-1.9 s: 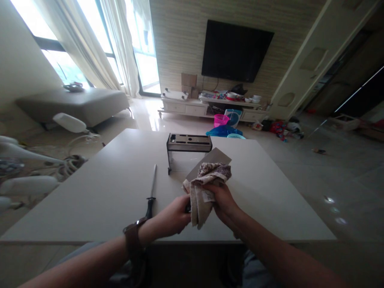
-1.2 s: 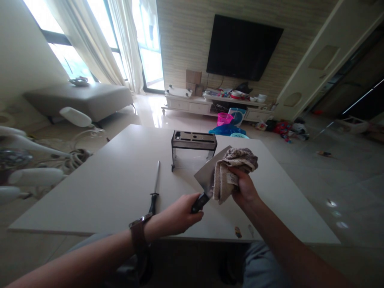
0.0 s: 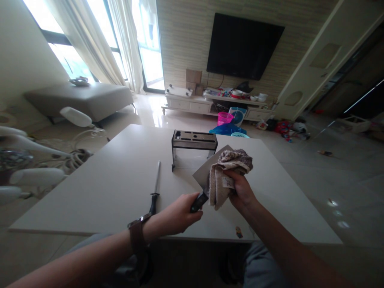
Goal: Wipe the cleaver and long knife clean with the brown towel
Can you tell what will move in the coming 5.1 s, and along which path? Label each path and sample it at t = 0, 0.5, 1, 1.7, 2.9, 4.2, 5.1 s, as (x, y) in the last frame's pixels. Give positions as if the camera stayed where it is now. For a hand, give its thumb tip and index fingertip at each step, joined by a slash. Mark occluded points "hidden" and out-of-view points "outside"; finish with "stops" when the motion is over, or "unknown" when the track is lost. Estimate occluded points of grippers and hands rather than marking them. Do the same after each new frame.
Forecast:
steel cleaver with black handle: (206, 176) (214, 176) (207, 175) (203, 172) (203, 171) (202, 171) (200, 170)
brown patterned towel: (227, 173) (243, 163) (231, 168) (219, 178) (217, 179) (216, 181) (212, 182)
right hand: (222, 170)/(223, 166) (237, 160)/(238, 157) (227, 164)/(228, 162) (215, 173)/(216, 169) (214, 173)/(215, 170) (212, 175)/(214, 171) (204, 180)/(208, 172)

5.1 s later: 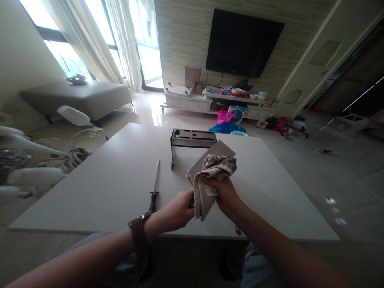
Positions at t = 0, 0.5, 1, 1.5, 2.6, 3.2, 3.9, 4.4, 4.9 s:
brown patterned towel: (211, 180) (220, 173) (213, 178) (207, 182) stops
left hand: (203, 211)/(203, 208) (198, 202)/(197, 200) (200, 206)/(201, 203) stops
right hand: (203, 178)/(207, 170) (213, 172)/(216, 165) (205, 175)/(209, 169) (201, 179)/(203, 173) stops

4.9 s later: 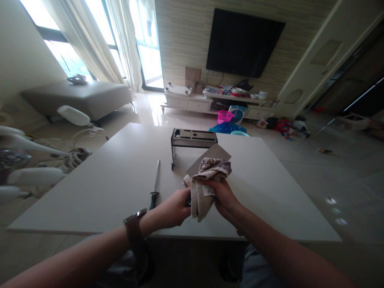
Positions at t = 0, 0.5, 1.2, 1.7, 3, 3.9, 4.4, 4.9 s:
steel cleaver with black handle: (197, 168) (197, 168) (197, 167) (197, 167) (197, 167) (197, 168) (197, 167) (204, 162)
brown patterned towel: (206, 183) (206, 184) (206, 183) (206, 183) (206, 183) (206, 184) (206, 183) (218, 174)
left hand: (201, 209)/(204, 203) (201, 209)/(204, 203) (199, 209)/(202, 202) (200, 209)/(203, 202) (200, 210)/(204, 203) (200, 209)/(204, 202) (200, 209)/(204, 201) (193, 195)/(190, 196)
right hand: (201, 180)/(203, 174) (201, 180)/(203, 173) (200, 180)/(202, 174) (200, 180)/(203, 174) (200, 180)/(202, 174) (200, 180)/(202, 174) (200, 180)/(202, 174) (212, 173)/(216, 166)

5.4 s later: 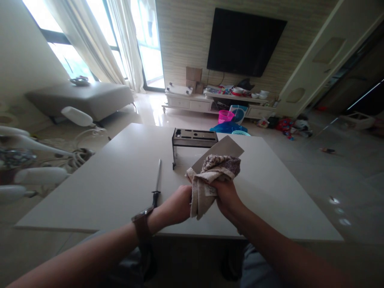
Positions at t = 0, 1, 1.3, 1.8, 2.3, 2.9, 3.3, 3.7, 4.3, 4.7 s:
steel cleaver with black handle: (204, 161) (212, 169) (211, 168) (207, 159) (208, 161) (210, 166) (205, 160) (190, 145) (207, 152) (208, 155)
brown patterned towel: (211, 179) (245, 160) (247, 157) (213, 179) (217, 180) (238, 164) (264, 153) (238, 159) (219, 175) (216, 179)
left hand: (204, 206)/(205, 205) (198, 200)/(193, 201) (196, 198)/(190, 199) (199, 204)/(205, 202) (201, 203)/(204, 200) (192, 192)/(196, 185) (190, 188)/(188, 185) (187, 173)/(179, 181) (197, 185)/(190, 197) (203, 191)/(191, 198)
right hand: (203, 180)/(208, 171) (240, 158)/(241, 154) (242, 155)/(244, 154) (204, 180)/(207, 172) (210, 179)/(213, 172) (230, 164)/(234, 159) (252, 151)/(258, 148) (235, 159)/(236, 157) (213, 175)/(213, 171) (210, 178)/(212, 169)

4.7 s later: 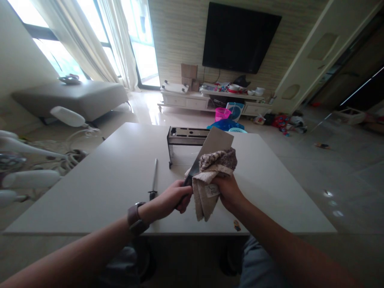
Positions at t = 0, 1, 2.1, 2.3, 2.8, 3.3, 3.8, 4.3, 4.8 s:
steel cleaver with black handle: (203, 154) (203, 154) (202, 155) (202, 155) (202, 155) (202, 155) (202, 156) (202, 165) (202, 173)
brown patterned towel: (211, 177) (210, 178) (209, 178) (209, 179) (209, 179) (209, 180) (209, 179) (221, 168) (228, 163)
left hand: (198, 190)/(186, 197) (199, 198)/(189, 200) (199, 196)/(188, 197) (199, 196)/(188, 197) (201, 197)/(189, 197) (200, 196)/(188, 195) (200, 196)/(188, 196) (195, 198)/(185, 197) (194, 201)/(183, 197)
right hand: (205, 177)/(207, 168) (203, 180)/(205, 169) (202, 180)/(203, 170) (202, 180)/(204, 171) (202, 180)/(203, 170) (202, 180)/(203, 170) (202, 180)/(204, 170) (214, 171)/(217, 162) (220, 162)/(223, 157)

